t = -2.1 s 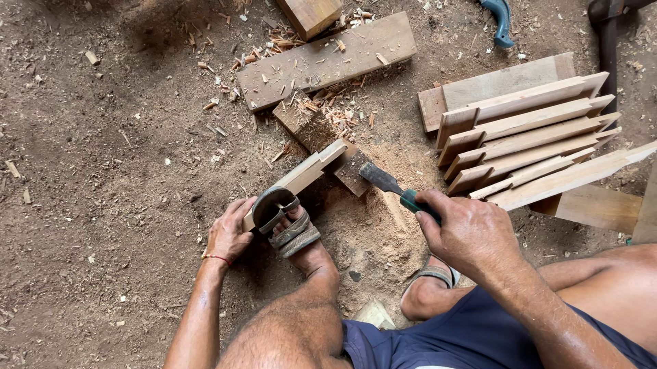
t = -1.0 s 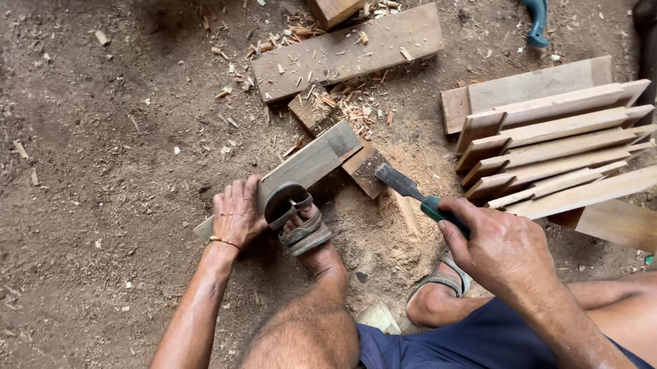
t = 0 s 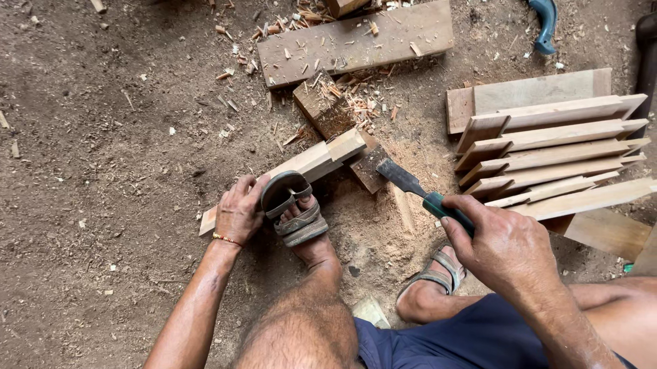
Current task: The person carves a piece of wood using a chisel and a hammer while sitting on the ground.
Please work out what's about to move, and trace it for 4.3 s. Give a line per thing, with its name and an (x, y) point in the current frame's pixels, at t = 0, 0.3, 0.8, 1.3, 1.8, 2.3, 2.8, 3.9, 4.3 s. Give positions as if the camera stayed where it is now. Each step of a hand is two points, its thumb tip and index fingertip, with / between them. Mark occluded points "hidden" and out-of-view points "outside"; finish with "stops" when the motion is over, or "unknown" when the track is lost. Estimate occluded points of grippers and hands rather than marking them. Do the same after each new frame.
green-handled chisel: (426, 197) (428, 197) (430, 198) (429, 200) (427, 198) (431, 195) (428, 183) (423, 176) (423, 172)
left hand: (255, 213)/(267, 177) (266, 223)/(268, 172) (273, 213)/(274, 170) (268, 216)/(272, 171) (270, 217)/(271, 171) (269, 217)/(270, 176) (280, 199)/(287, 155) (424, 182)/(429, 175) (427, 186)/(426, 173)
right hand: (447, 223)/(448, 204) (448, 223)/(449, 203) (448, 226)/(451, 207) (447, 228)/(448, 208) (447, 227)/(448, 206) (458, 229)/(454, 200) (461, 216)/(463, 186) (454, 206)/(448, 179) (453, 201)/(448, 174)

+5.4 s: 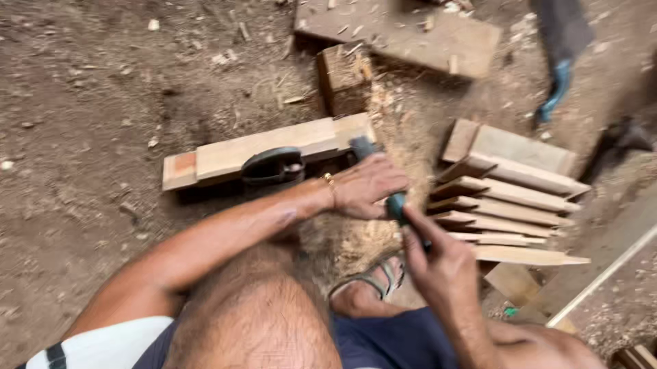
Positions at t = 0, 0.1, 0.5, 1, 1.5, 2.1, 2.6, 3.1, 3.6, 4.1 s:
green-handled chisel: (391, 197) (393, 202) (374, 180) (396, 219) (380, 198) (386, 223) (380, 218) (382, 222) (374, 218) (379, 222)
left hand: (400, 221)/(403, 206) (396, 217)/(397, 202) (391, 215)/(396, 201) (410, 249)/(418, 230) (399, 219)/(396, 210) (399, 254)/(401, 234) (392, 244)/(395, 230) (393, 239)/(396, 232) (385, 240)/(387, 232) (378, 226)/(388, 220)
right hand: (414, 237)/(418, 211) (406, 237)/(411, 212) (394, 216)/(398, 194) (411, 253)/(416, 228) (392, 226)/(396, 202) (400, 260)/(404, 234) (393, 253)/(397, 228) (394, 255)/(400, 232) (384, 254)/(390, 230) (383, 243)/(388, 221)

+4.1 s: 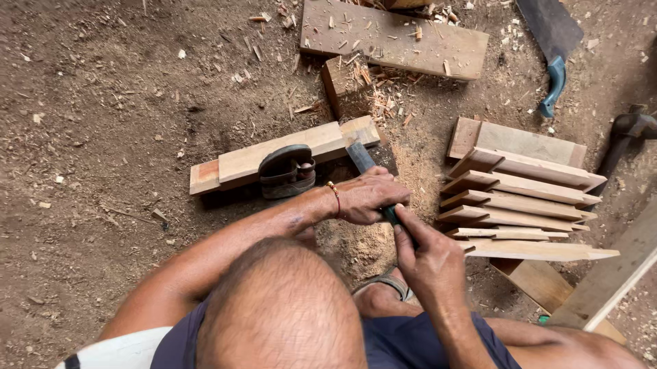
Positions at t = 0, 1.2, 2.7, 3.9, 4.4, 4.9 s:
green-handled chisel: (385, 203) (376, 196) (366, 180) (381, 191) (391, 185) (390, 167)
left hand: (385, 210)/(395, 204) (382, 210)/(392, 204) (377, 196)/(386, 188) (389, 199)/(401, 194) (399, 209)/(408, 204) (388, 171)/(406, 158)
right hand: (390, 218)/(393, 196) (388, 220)/(390, 195) (378, 198)/(380, 177) (388, 203)/(390, 182) (400, 213)/(404, 190) (400, 184)/(411, 165)

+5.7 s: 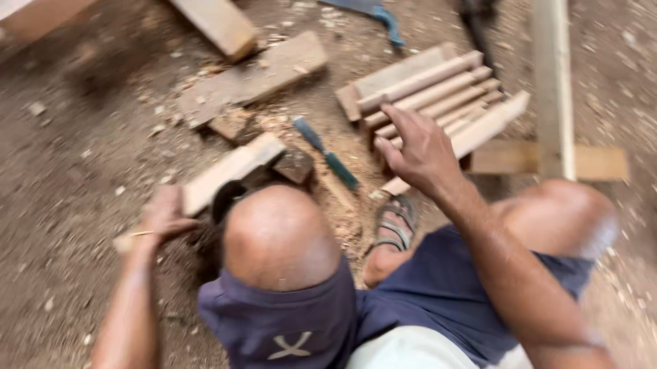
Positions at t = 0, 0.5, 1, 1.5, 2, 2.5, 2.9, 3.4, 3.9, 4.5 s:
green-handled chisel: (325, 154) (325, 154) (325, 154) (325, 154) (325, 154) (325, 154) (325, 154) (325, 154) (325, 154) (350, 197)
pale wooden plank with reddish-stained tenon: (205, 189) (467, 110) (583, 261) (581, 325) outside outside hidden hidden hidden hidden
tan wooden plank with tenon ends: (462, 141) (462, 141) (462, 141) (462, 141) (462, 141) (494, 144) (514, 97) (350, 63) (241, 217) (258, 233)
left hand: (197, 223)/(179, 197) (372, 132)/(402, 76) (316, 149)/(323, 125) (287, 148)/(286, 135) (307, 144)/(308, 137) (351, 199)/(353, 194) (357, 192)/(352, 162) (349, 189)/(319, 113) (224, 271)/(218, 220) (236, 280)/(245, 230)
right hand: (381, 144)/(387, 105) (455, 141)/(485, 69) (488, 271)/(503, 271) (499, 316)/(515, 335) (551, 301)/(570, 312) (463, 145)/(460, 143) (480, 118)/(481, 103) (331, 135)/(327, 102) (355, 248)/(357, 219) (362, 241)/(361, 226)

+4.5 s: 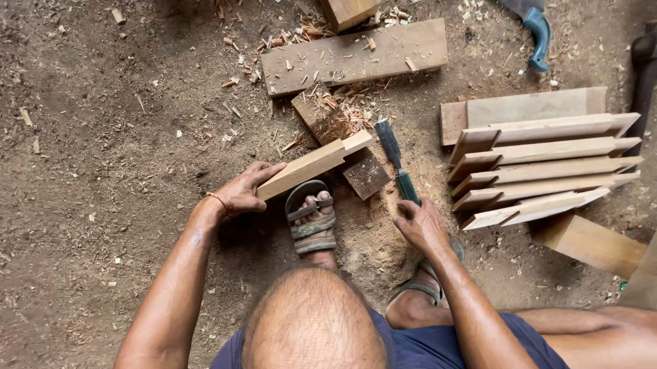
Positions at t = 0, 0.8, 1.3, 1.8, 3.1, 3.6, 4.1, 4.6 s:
green-handled chisel: (399, 170) (439, 194) (414, 213) (399, 199) (399, 189) (401, 190) (395, 186) (386, 177)
left hand: (261, 211)/(284, 166) (266, 213)/(284, 168) (275, 215)/(284, 171) (323, 199)/(342, 166) (416, 204)/(409, 195) (414, 214)/(413, 195) (412, 213)/(416, 197) (403, 207)/(406, 190)
right hand: (397, 221)/(401, 205) (451, 253)/(444, 243) (427, 259)/(431, 219) (421, 241)/(419, 211) (411, 218)/(404, 194) (410, 217)/(403, 193) (399, 206)/(394, 186) (393, 205)/(389, 184)

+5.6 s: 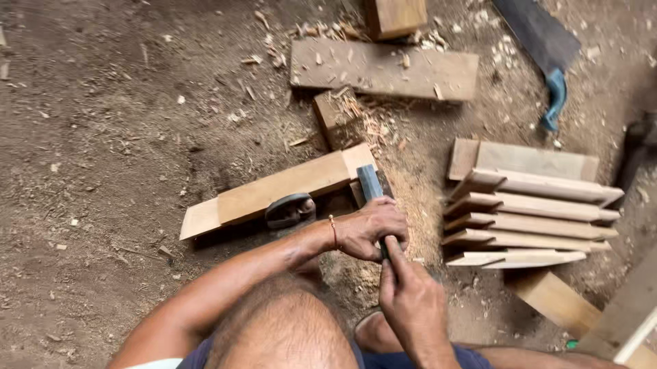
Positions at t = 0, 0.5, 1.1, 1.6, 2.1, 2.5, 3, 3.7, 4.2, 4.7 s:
green-handled chisel: (382, 220) (388, 221) (365, 202) (416, 225) (392, 268) (402, 273) (404, 266) (401, 265) (379, 237) (377, 215)
tan wooden plank with tenon ends: (278, 191) (278, 191) (278, 191) (252, 222) (266, 192) (276, 187) (283, 181) (275, 184) (267, 189) (267, 189)
left hand: (394, 250)/(396, 242) (395, 251)/(400, 238) (381, 235)/(390, 218) (338, 175)/(349, 147) (267, 180)/(259, 167) (268, 188)/(285, 160) (271, 188)/(281, 158) (270, 174)/(278, 159) (343, 212)/(369, 190) (381, 235)/(384, 225)
right hand: (384, 252)/(385, 223) (387, 248)/(388, 220) (380, 238)/(383, 215) (412, 263)/(421, 232) (397, 303)/(404, 273) (402, 306)/(408, 276) (404, 304)/(412, 272) (407, 308)/(412, 271) (385, 287)/(396, 254) (381, 271)/(390, 235)

